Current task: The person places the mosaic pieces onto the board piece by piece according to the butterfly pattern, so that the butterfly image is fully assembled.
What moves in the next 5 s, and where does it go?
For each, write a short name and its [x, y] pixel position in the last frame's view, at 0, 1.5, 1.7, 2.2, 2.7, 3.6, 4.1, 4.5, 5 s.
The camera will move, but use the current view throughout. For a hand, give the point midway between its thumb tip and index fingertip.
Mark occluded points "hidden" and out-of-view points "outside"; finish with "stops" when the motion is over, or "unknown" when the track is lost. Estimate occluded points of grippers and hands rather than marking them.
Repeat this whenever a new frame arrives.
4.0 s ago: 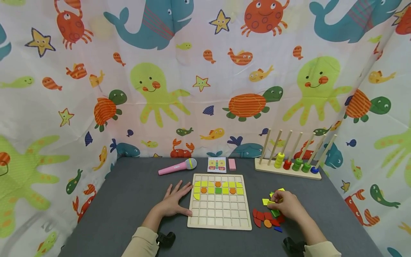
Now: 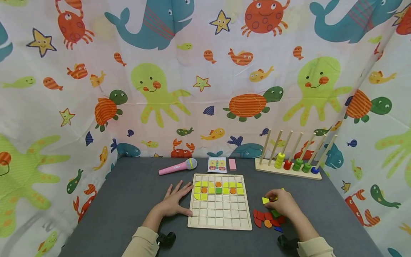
yellow square tile: [266, 201] [213, 195] stops
green square tile: [275, 213] [275, 213] [275, 213] [275, 213] [275, 213] [276, 212] [267, 201] [245, 191] [223, 194]
right hand: [266, 200] [214, 193] [213, 195] [215, 194] [235, 192] [275, 210] [267, 202] [246, 191] [225, 192]

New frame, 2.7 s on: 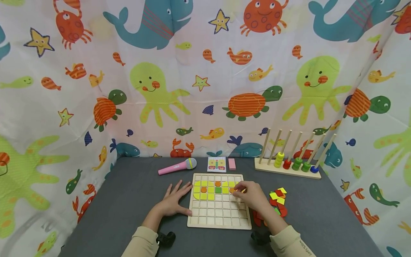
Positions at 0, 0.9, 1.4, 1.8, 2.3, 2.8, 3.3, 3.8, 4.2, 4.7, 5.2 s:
green square tile: [277, 211] [275, 212] [266, 201] [244, 191] [222, 194] [218, 196] stops
yellow square tile: [274, 196] [274, 196] [274, 196] [274, 196] [274, 196] [274, 196] [274, 196] [273, 195] [273, 194] [274, 194] [248, 188]
right hand: [235, 191] [275, 209] [267, 201] [245, 190] [225, 191] [218, 195] [230, 189] [257, 190] [273, 193] [273, 195] [248, 187]

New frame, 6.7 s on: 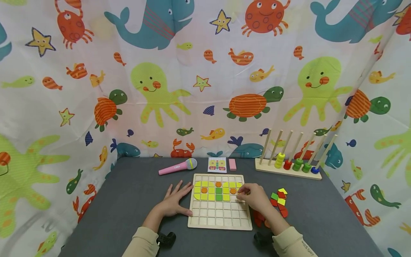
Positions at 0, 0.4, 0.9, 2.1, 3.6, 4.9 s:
yellow square tile: [281, 201] [281, 201] [281, 201] [237, 197] [234, 198] [234, 198]
yellow quarter-circle tile: [283, 191] [283, 191] [283, 191] [283, 191] [281, 189] [245, 197]
right hand: [239, 194] [262, 196] [283, 201] [239, 194] [282, 187] [247, 193]

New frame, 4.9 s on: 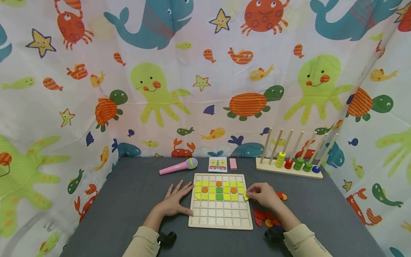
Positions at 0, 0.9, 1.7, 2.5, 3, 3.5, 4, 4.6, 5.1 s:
red quarter-circle tile: hidden hidden [280, 207] [267, 193] [229, 189] [204, 198] [196, 204] stops
right hand: [248, 192] [252, 192] [276, 201] [265, 194] [231, 189] [207, 195] [198, 200] [219, 193] [256, 195]

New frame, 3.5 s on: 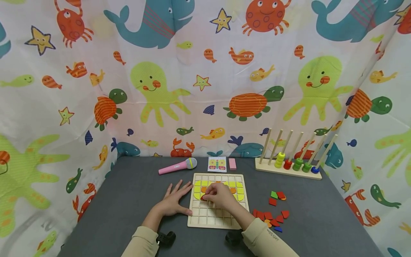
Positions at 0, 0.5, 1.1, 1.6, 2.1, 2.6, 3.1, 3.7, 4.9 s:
red quarter-circle tile: [204, 198] [196, 204] stops
red square tile: [273, 201] [273, 201] [273, 201] [273, 201] [273, 201] [260, 197] [228, 196] [204, 202] [203, 204]
right hand: [206, 195] [197, 200] [218, 193] [255, 195] [273, 201] [261, 197] [229, 195] [206, 199] [228, 199]

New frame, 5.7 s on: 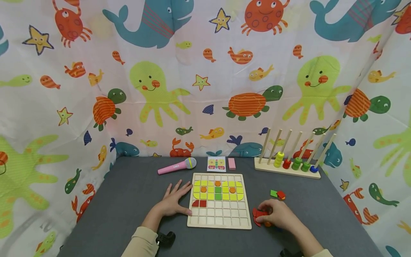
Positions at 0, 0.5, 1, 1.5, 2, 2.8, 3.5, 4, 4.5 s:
red square tile: [259, 213] [253, 206] [219, 201] [211, 203] stops
green square tile: [274, 193] [274, 193] [274, 193] [274, 193] [274, 193] [271, 192] [270, 191] [236, 196] [219, 203]
right hand: [258, 212] [252, 206] [219, 199] [210, 200] [217, 197] [272, 189] [270, 191] [238, 194] [219, 201]

